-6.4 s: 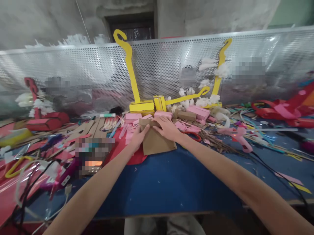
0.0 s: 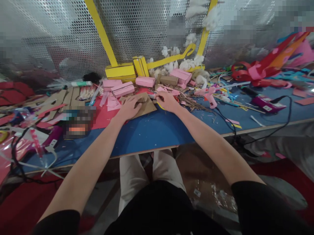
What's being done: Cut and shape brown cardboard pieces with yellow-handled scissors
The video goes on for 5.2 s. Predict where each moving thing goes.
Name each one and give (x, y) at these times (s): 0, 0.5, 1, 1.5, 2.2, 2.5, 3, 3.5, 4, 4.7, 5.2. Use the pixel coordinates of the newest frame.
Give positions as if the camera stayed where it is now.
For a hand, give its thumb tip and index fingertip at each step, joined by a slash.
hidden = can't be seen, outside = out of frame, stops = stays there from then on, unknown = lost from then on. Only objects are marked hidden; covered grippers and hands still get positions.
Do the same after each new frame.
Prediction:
square brown cardboard sheet: (142, 106) (139, 102) (135, 101) stops
brown cardboard strip: hidden hidden (143, 105) (141, 104) (141, 104) (142, 103) (143, 99) stops
left hand: (140, 103)/(142, 97) (140, 102)/(141, 95) (146, 108)/(144, 103) (139, 108)/(139, 105) (140, 108)/(140, 104) (139, 107)/(138, 104) (137, 102)/(139, 99) (138, 101)/(139, 101) (138, 100)/(140, 100) (140, 105)/(139, 96) (140, 104)/(138, 96)
right hand: (158, 97)/(155, 99) (154, 99)/(151, 101) (148, 108)/(143, 100) (148, 107)/(144, 100) (149, 107)/(145, 100) (149, 106)/(146, 99) (151, 99)/(147, 97) (150, 101)/(145, 95) (149, 105)/(144, 95) stops

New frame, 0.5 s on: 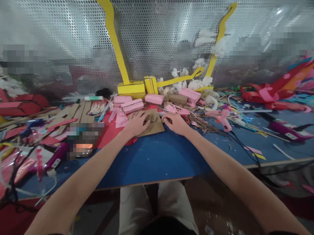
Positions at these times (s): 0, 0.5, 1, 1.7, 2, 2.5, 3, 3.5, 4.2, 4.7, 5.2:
brown cardboard strip: hidden (153, 125) (150, 124) (151, 124) (152, 123) (153, 119) (153, 120) (153, 121) (152, 121) (152, 120) (153, 117)
left hand: (150, 121)/(150, 114) (156, 129)/(154, 122) (149, 129)/(148, 124) (150, 128)/(149, 123) (149, 127)/(147, 123) (148, 122)/(149, 119) (148, 122)/(150, 121) (149, 121)/(150, 120) (151, 126)/(149, 116) (151, 125)/(149, 116) (149, 119)/(147, 116)
right hand: (165, 120)/(162, 121) (158, 128)/(153, 120) (158, 128)/(154, 120) (159, 127)/(155, 120) (160, 126)/(156, 119) (162, 120)/(158, 117) (161, 122)/(156, 116) (159, 125)/(155, 116) (159, 126)/(155, 116) (159, 125)/(156, 117) (161, 120)/(157, 119)

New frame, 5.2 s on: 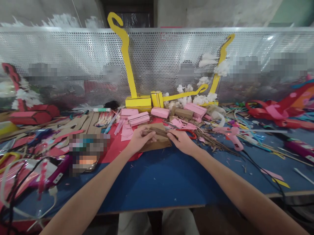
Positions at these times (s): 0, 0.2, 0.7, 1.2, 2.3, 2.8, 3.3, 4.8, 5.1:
square brown cardboard sheet: (154, 139) (154, 139) (154, 139) (154, 139) (154, 139) (154, 139) (161, 136) (149, 116) (154, 121)
brown cardboard strip: hidden hidden hidden hidden (131, 134) (144, 130) hidden (124, 140) (124, 140)
brown cardboard strip: (159, 132) (160, 134) (161, 134) (161, 133) (177, 121) (171, 125) (171, 124) hidden hidden
left hand: (156, 133)/(154, 130) (156, 132)/(155, 131) (156, 129)/(153, 130) (156, 129)/(153, 130) (127, 124)/(127, 128) (150, 134)/(141, 129) (158, 129)/(152, 127) (145, 127)/(146, 135) (148, 129)/(149, 137)
right hand: (168, 135)/(164, 134) (168, 133)/(164, 131) (165, 134)/(164, 131) (167, 132)/(167, 130) (187, 117)/(188, 122) (181, 120)/(181, 124) (182, 120)/(182, 123) (161, 129)/(165, 121) (163, 127)/(165, 132)

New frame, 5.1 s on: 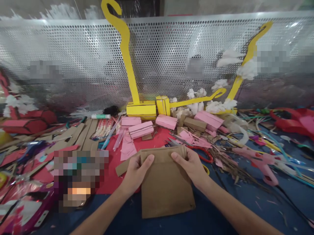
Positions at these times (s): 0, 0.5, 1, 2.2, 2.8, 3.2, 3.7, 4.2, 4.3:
square brown cardboard sheet: (166, 182) (166, 184) (166, 184) (166, 178) (173, 155) (157, 140) stops
left hand: (153, 156)/(154, 162) (151, 155)/(152, 161) (151, 155)/(153, 159) (149, 171)/(153, 169) (146, 157)/(153, 154) (147, 151)/(146, 151) (150, 153)/(152, 152) stops
right hand: (172, 154)/(174, 156) (172, 154)/(173, 157) (172, 155)/(174, 158) (180, 170)/(181, 168) (184, 171)/(171, 175) (180, 154)/(179, 138) (171, 154)/(171, 159) stops

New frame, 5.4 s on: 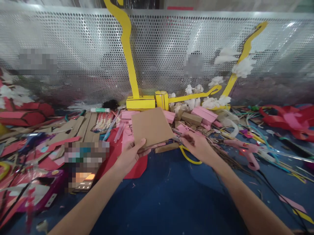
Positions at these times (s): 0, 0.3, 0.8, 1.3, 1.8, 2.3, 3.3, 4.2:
square brown cardboard sheet: (151, 128) (143, 122) (134, 120) (139, 120) (136, 118) (134, 118) (161, 131) (162, 129)
yellow-handled scissors: (181, 146) (180, 146) (185, 138) (180, 141) (174, 144) (172, 144) (186, 137) (189, 136)
left hand: (147, 140)/(148, 138) (140, 137)/(141, 136) (136, 134)/(136, 132) (139, 135)/(140, 134) (137, 135)/(138, 134) (137, 136)/(137, 133) (156, 147)/(154, 141) (153, 145)/(151, 138)
right hand: (182, 140)/(181, 140) (194, 154)/(191, 148) (183, 144)/(187, 139) unknown

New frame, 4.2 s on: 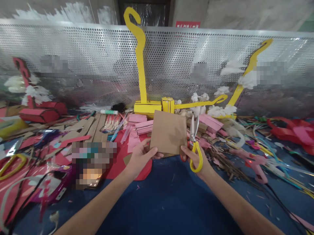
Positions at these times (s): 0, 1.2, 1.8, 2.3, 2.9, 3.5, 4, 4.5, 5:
square brown cardboard sheet: (169, 133) (166, 136) (165, 133) (164, 134) (164, 134) (165, 134) (154, 128) (138, 124) (140, 126)
yellow-handled scissors: (195, 142) (193, 145) (192, 145) (194, 144) (193, 145) (193, 145) (188, 146) (177, 152) (171, 155)
left hand: (159, 148)/(157, 141) (170, 148)/(167, 147) (168, 145)/(164, 142) (168, 145)/(164, 143) (167, 145)/(165, 144) (167, 145)/(164, 143) (156, 138)/(152, 138) (143, 133)/(138, 132) (147, 136)/(141, 133)
right hand: (182, 145)/(184, 143) (179, 147)/(181, 150) (179, 147)/(180, 150) (180, 147)/(180, 150) (180, 147)/(180, 147) (180, 147)/(181, 146) (181, 146)/(186, 144) (172, 161)/(177, 158) (167, 169)/(172, 162)

